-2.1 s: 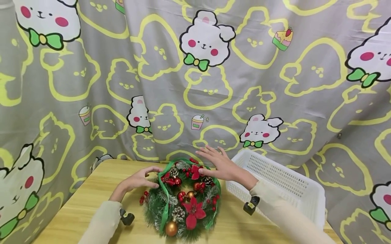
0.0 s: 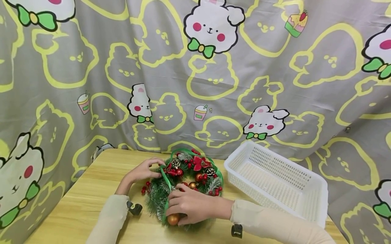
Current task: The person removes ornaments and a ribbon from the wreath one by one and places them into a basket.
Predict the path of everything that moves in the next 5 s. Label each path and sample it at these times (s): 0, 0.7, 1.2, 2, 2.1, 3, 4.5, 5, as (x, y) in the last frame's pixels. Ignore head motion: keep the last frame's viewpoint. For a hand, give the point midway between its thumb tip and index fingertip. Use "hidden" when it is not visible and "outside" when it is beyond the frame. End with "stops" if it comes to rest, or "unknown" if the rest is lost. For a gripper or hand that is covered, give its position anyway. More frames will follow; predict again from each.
large gold ball ornament: (173, 219) (180, 206) (184, 196) (195, 175) (196, 172) (202, 161) (254, 146) (253, 153)
right hand: (171, 223) (178, 210) (183, 199) (194, 178) (194, 176) (202, 165) (254, 148) (253, 155)

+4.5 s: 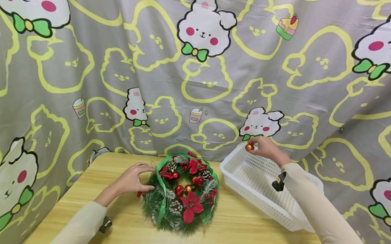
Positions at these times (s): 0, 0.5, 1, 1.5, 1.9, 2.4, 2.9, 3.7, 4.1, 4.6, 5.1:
large gold ball ornament: (249, 147) (249, 154) (247, 159) (245, 164) stops
right hand: (250, 149) (249, 157) (247, 162) (245, 165) (245, 166) (245, 164) (239, 153) (197, 148) (183, 156) (173, 170) (173, 177)

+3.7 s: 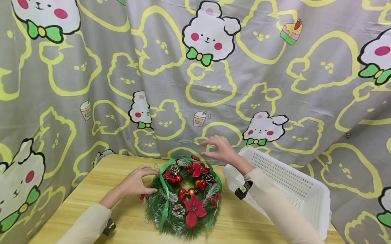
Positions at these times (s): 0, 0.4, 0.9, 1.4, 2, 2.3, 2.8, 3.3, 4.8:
red ball ornament: (179, 179) (179, 179) (179, 179) (179, 179) (178, 178) (178, 178) (178, 176) (177, 170) (227, 143)
right hand: (201, 151) (186, 159) (176, 172) (176, 179) (176, 182) (176, 181) (176, 180) (176, 173) (227, 145)

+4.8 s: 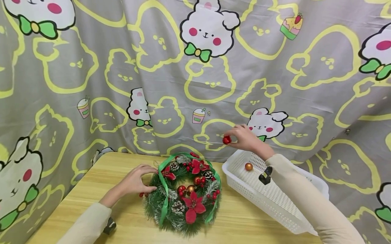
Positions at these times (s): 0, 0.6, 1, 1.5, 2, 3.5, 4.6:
red ball ornament: (227, 140) (251, 152) (247, 162) (243, 167) stops
right hand: (226, 142) (251, 154) (248, 165) (245, 170) (245, 172) (244, 171) (216, 149)

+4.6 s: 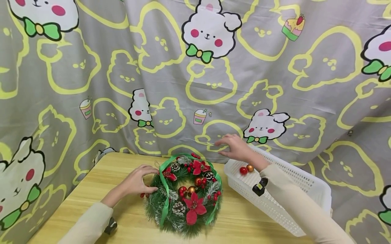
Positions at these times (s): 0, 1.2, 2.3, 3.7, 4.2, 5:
small gold ball ornament: (199, 182) (199, 182) (198, 183) (198, 177) (202, 173) (205, 165)
right hand: (217, 150) (194, 180) (196, 183) (196, 180) (201, 177) (204, 168)

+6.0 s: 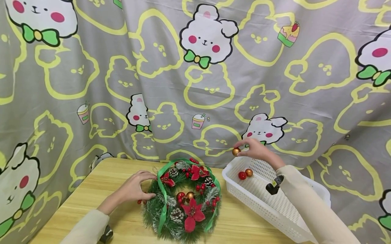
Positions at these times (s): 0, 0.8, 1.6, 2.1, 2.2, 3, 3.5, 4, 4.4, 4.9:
small gold ball ornament: (236, 152) (256, 163) (257, 170) (257, 172) (256, 171) (255, 174) (255, 175) (255, 176) (255, 177) (260, 180)
right hand: (236, 152) (256, 164) (257, 172) (256, 174) (256, 174) (255, 177) unknown

